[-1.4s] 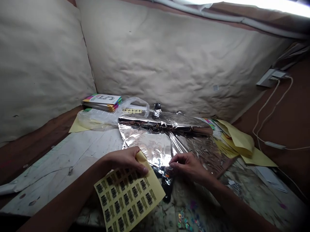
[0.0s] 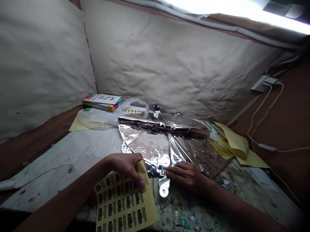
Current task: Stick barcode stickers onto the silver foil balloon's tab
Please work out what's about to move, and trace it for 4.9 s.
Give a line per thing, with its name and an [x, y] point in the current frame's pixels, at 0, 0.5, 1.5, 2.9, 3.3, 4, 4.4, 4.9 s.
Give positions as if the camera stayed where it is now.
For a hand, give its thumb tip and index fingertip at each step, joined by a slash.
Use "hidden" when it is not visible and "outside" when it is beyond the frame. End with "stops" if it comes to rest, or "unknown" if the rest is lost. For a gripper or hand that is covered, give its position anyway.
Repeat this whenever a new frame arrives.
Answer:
yellow barcode sticker sheet: [125, 201] [132, 197] [140, 195] [141, 199] [141, 195] [147, 173] [149, 157] [150, 159]
silver foil balloon: [166, 148] [164, 146] [167, 143] [164, 138] [162, 121] [162, 119] [166, 120] [166, 120]
left hand: [143, 189]/[141, 185] [150, 190]/[161, 171] [155, 184]/[157, 180] [156, 190]/[158, 188] [156, 193]/[161, 185] [152, 153]/[153, 152] [149, 141]/[148, 139] [151, 142]/[149, 136]
right hand: [175, 177]/[165, 176] [170, 160]/[169, 163] [170, 158]/[172, 158] [169, 145]/[172, 149] [172, 109]/[171, 112] [158, 118]/[157, 117] [162, 143]/[160, 145] [159, 145]/[157, 146]

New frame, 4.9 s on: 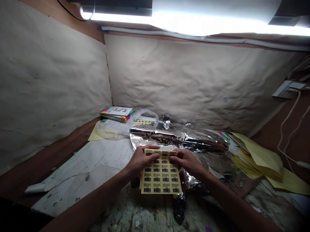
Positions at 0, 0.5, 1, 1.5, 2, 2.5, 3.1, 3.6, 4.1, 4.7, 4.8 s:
yellow barcode sticker sheet: [160, 172] [158, 178] [157, 181] [146, 219] [141, 223] [137, 222] [135, 222] [134, 222] [138, 215] [155, 187] [155, 172]
silver foil balloon: [182, 155] [182, 155] [182, 155] [182, 155] [182, 155] [182, 155] [182, 155] [174, 162] [172, 141] [173, 131] [173, 130]
left hand: [161, 154]/[159, 148] [162, 157]/[164, 157] [161, 158]/[159, 163] [161, 224]/[179, 191] [159, 226]/[178, 191] [155, 230]/[177, 191] [151, 226]/[174, 188] [150, 224]/[173, 185] [153, 220]/[171, 178] [161, 168]/[161, 150] [158, 155]/[156, 147]
right hand: [170, 158]/[167, 159] [168, 159]/[165, 156] [172, 159]/[170, 159] [180, 179]/[180, 180] [179, 181]/[178, 182] [188, 190]/[181, 186] [190, 188]/[183, 186] [186, 184]/[184, 185] [181, 136]/[187, 140] [168, 123]/[170, 122] [169, 122]/[169, 121]

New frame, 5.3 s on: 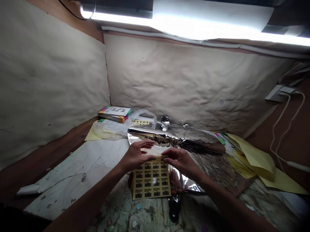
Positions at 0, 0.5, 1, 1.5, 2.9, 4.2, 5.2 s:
yellow barcode sticker sheet: [152, 179] [151, 180] [135, 225] [133, 228] [132, 226] [143, 211] [161, 176]
silver foil balloon: [177, 155] [177, 155] [177, 155] [177, 155] [166, 156] [169, 127] [174, 133]
left hand: [157, 158]/[156, 146] [156, 158]/[157, 157] [156, 211]/[170, 192] [153, 228]/[172, 192] [151, 224]/[170, 172] [157, 224]/[172, 180] [161, 159]/[159, 159]
right hand: [164, 159]/[162, 156] [164, 160]/[160, 160] [177, 178]/[177, 177] [179, 181]/[174, 170] [182, 172]/[186, 172] [171, 114]/[174, 115] [168, 159]/[165, 153]

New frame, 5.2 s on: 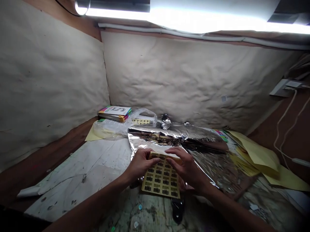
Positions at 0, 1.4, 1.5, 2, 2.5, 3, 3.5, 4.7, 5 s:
yellow barcode sticker sheet: [162, 176] [142, 221] [141, 223] [136, 222] [134, 222] [139, 220] [144, 220] [147, 219] [147, 211]
silver foil balloon: [177, 153] [177, 153] [177, 153] [177, 153] [177, 153] [174, 159] [172, 157] [169, 140] [167, 124]
left hand: [162, 159]/[160, 159] [165, 222]/[179, 192] [165, 223]/[179, 192] [159, 218]/[177, 193] [157, 224]/[175, 198] [160, 213]/[172, 179] [163, 208]/[176, 173] [165, 219]/[177, 186] [164, 221]/[177, 187]
right hand: [169, 158]/[166, 153] [179, 182]/[178, 181] [182, 180]/[179, 171] [186, 192]/[175, 185] [188, 194]/[180, 194] [182, 177]/[178, 171] [181, 174]/[185, 175] [177, 136]/[179, 138] [173, 112]/[175, 112]

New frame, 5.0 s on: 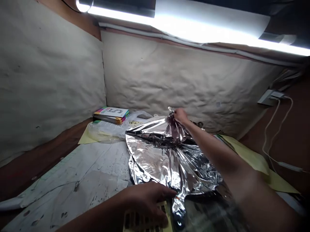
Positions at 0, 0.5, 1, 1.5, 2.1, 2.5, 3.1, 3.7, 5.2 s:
yellow barcode sticker sheet: [147, 220] [146, 218] [152, 217] [151, 215] [163, 182] [164, 191] [165, 195] outside outside
silver foil balloon: [166, 128] [169, 132] [173, 131] [169, 130] [172, 134] stops
left hand: [166, 231]/[177, 193] outside/[176, 192] [164, 224]/[176, 192] [167, 219]/[175, 186] [160, 160]/[160, 160] [162, 165]/[166, 165] [164, 164]/[163, 171] [170, 215]/[170, 213] [168, 217]/[169, 215]
right hand: [172, 115]/[173, 116] [165, 125]/[166, 122] [210, 143]/[209, 139] [201, 133]/[202, 130] [167, 166]/[165, 164] [167, 164]/[165, 163] [170, 164]/[168, 164] [187, 177]/[188, 182] [185, 187]/[187, 190]

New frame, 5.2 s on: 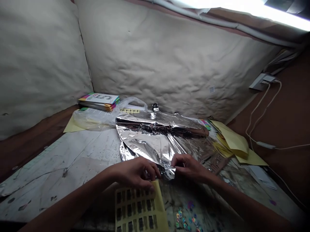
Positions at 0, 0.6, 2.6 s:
silver foil balloon: [164, 147] [151, 143] hidden
right hand: [173, 166]/[174, 169] [166, 160]/[171, 159] unknown

